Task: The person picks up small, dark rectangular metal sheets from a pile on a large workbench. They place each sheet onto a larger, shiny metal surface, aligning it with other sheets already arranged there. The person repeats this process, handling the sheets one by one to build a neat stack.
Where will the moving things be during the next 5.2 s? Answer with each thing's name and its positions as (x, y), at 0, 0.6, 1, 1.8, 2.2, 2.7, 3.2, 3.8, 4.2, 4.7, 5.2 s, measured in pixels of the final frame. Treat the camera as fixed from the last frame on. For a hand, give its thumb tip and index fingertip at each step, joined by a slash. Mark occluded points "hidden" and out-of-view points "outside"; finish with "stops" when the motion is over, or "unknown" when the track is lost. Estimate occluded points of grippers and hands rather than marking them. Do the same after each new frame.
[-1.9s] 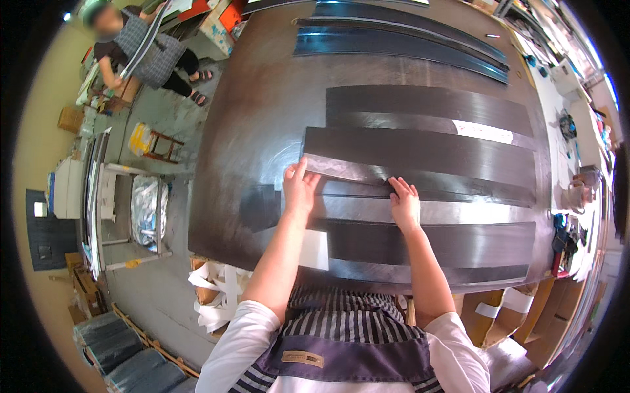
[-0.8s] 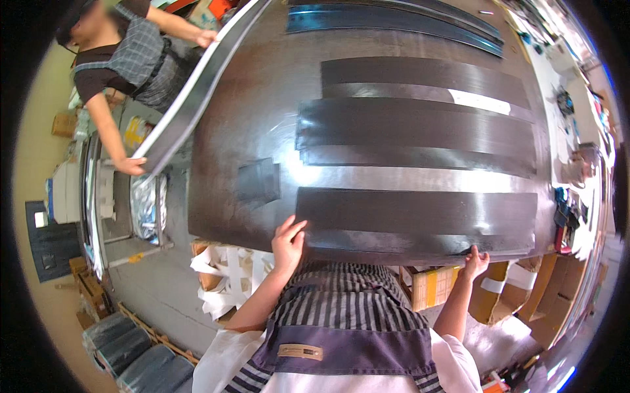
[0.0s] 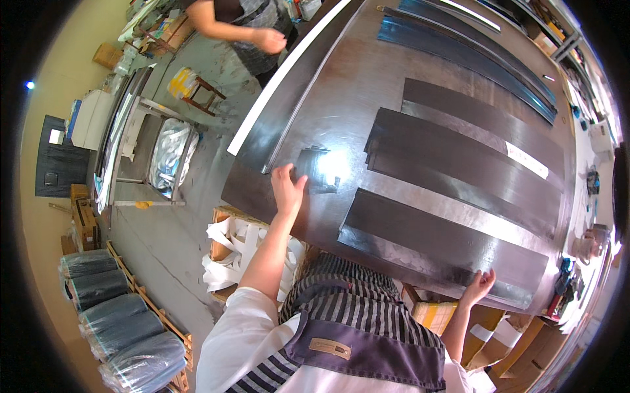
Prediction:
long dark glossy sheet: (471, 168) (471, 168) (471, 168) (471, 168) (471, 168) (471, 168) (471, 168) (475, 175) (484, 181) (473, 254) (450, 252)
small dark sheet with white back: hidden (313, 170) (374, 235) (361, 222) (361, 222) (365, 221) (363, 222) (363, 222) (363, 222) hidden hidden
left hand: (305, 180)/(293, 169) (313, 181)/(302, 175) (368, 262)/(372, 252) (350, 243)/(340, 214) (349, 242)/(347, 220) (351, 234)/(352, 222) (372, 171)/(368, 160) (381, 149)/(379, 143) (434, 170)/(441, 137) (348, 223)/(351, 208) (348, 232)/(349, 218)
right hand: (479, 273)/(491, 269) (432, 259)/(438, 248) (382, 246)/(383, 241) (372, 223)/(378, 205) (371, 223)/(377, 205) (370, 222)/(390, 194) (439, 202)/(442, 186) (449, 197)/(452, 188) (518, 224)/(508, 217) (497, 287)/(505, 291) (481, 286)/(487, 294)

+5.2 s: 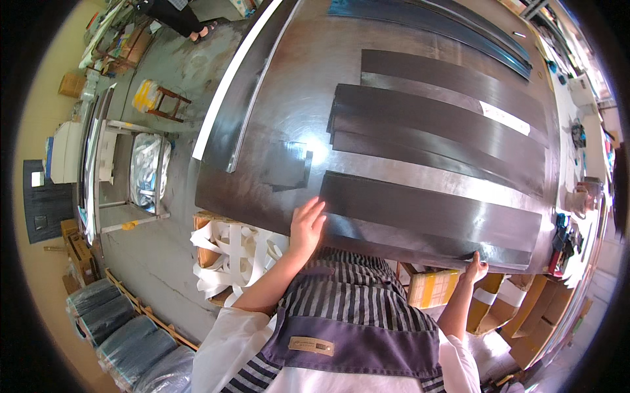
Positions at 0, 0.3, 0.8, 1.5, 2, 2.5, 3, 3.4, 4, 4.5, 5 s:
small dark sheet with white back: hidden hidden (293, 161) (301, 193) (342, 229) (336, 206) stops
left hand: (324, 218)/(322, 204) (325, 216)/(324, 201) (298, 173)/(279, 162) (311, 198)/(308, 183) (327, 240)/(326, 230) (329, 229)/(311, 201) (328, 230)/(314, 203) (326, 231)/(325, 214) (331, 157)/(329, 144) (333, 135)/(324, 129) (338, 138)/(322, 131)
right hand: (475, 251)/(482, 257) (480, 252)/(490, 260) (418, 232)/(430, 214) (341, 206)/(339, 192) (353, 225)/(358, 222) (350, 206)/(357, 185) (349, 207)/(356, 188) (345, 209)/(357, 185) (417, 168)/(421, 151) (422, 172)/(419, 156) unknown

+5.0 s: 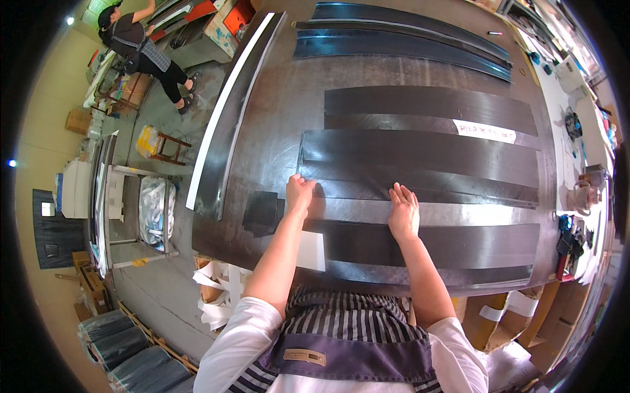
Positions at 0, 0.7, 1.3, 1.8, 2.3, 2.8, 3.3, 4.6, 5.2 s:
long dark glossy sheet: (423, 165) (430, 159) (432, 248) (417, 250) (420, 244) (405, 253) stops
small dark sheet with white back: hidden hidden hidden hidden (266, 210) (262, 210) (305, 287) (306, 251) (306, 250)
left hand: (313, 181)/(300, 175) (321, 156)/(320, 127) (293, 259)/(291, 240) (305, 265)/(301, 251) (269, 217)/(265, 198) (263, 212)/(256, 191) (317, 283)/(316, 258) (307, 270)/(293, 248) (307, 269)/(294, 247)

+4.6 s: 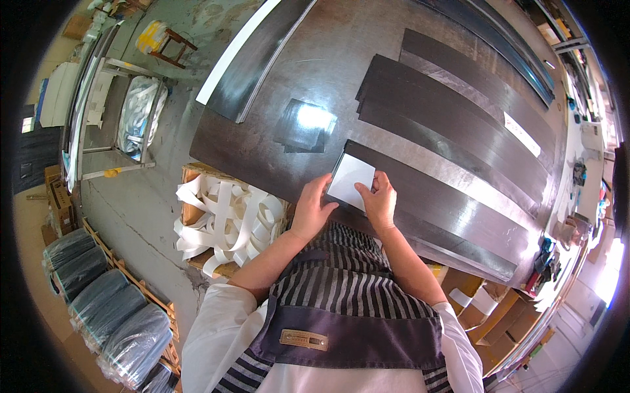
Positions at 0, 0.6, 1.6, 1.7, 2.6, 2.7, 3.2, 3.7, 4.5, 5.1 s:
long dark glossy sheet: (443, 214) (443, 214) (445, 215) (451, 214) (450, 218) (468, 222) (454, 223) (422, 209) (443, 210) (431, 218)
left hand: (335, 204)/(329, 175) (334, 204)/(331, 175) (300, 181)/(292, 155) (307, 174)/(299, 147) (446, 182)/(463, 166) (477, 205)/(493, 191) (481, 221)/(500, 209) (450, 220)/(468, 201) (338, 198)/(342, 200) (342, 184)/(344, 184)
right hand: (359, 186)/(370, 179) (357, 184)/(368, 177) (413, 229)/(423, 221) (435, 236)/(443, 229) (495, 277)/(495, 283) (489, 272)/(489, 276) (491, 271)/(488, 275) (493, 273)/(500, 273) (365, 158)/(363, 142) (410, 159)/(418, 141)

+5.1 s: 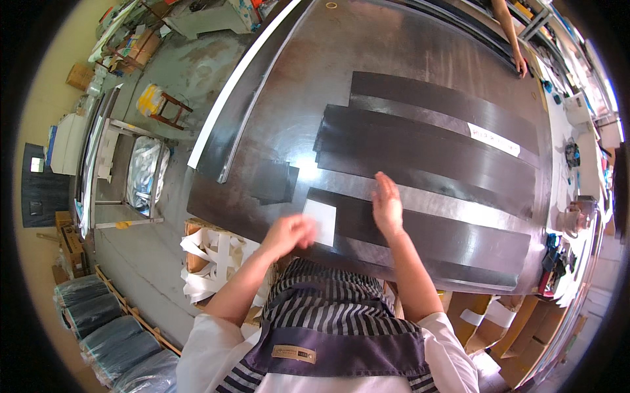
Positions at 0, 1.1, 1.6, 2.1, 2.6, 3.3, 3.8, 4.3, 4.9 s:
long dark glossy sheet: (431, 157) (432, 161) (437, 225) (413, 240) stops
small dark sheet with white back: hidden hidden hidden hidden hidden (276, 181) (280, 178) (289, 182) (288, 173)
left hand: (310, 227)/(314, 226) (329, 151)/(337, 117) (298, 221)/(298, 203) (302, 237)/(301, 224) (303, 237)/(303, 225) (261, 186)/(244, 180) (267, 186)/(258, 179) (274, 195)/(270, 189) (278, 190)/(275, 179)
right hand: (375, 194)/(379, 175) (468, 206)/(448, 198) (500, 268)/(509, 266) (458, 281)/(467, 283) (460, 280)/(469, 282) (423, 255)/(435, 243) (385, 245)/(388, 233) (305, 176)/(305, 154) (302, 169)/(305, 161)

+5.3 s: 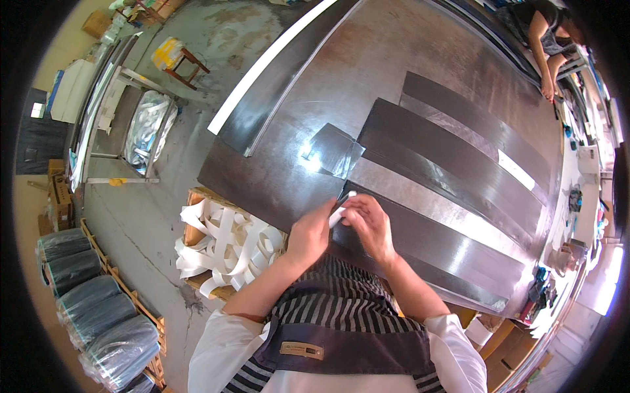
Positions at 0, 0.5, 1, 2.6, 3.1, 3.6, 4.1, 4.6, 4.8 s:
long dark glossy sheet: (457, 173) (457, 173) (457, 173) (457, 173) (453, 176) (455, 177) (456, 178) (467, 177) (490, 187)
small dark sheet with white back: (341, 209) (360, 229) (349, 218) stops
left hand: (332, 222)/(333, 199) (324, 239)/(317, 216) (333, 238)/(324, 208) (345, 213)/(333, 196) (361, 109)/(363, 96) (372, 116)/(371, 100) (373, 115)/(372, 102) (404, 115)/(397, 110) (414, 142)/(415, 125)
right hand: (346, 213)/(352, 197) (372, 228)/(379, 217) (360, 216)/(367, 204) (385, 207)/(396, 192) (422, 203)/(426, 182) unknown

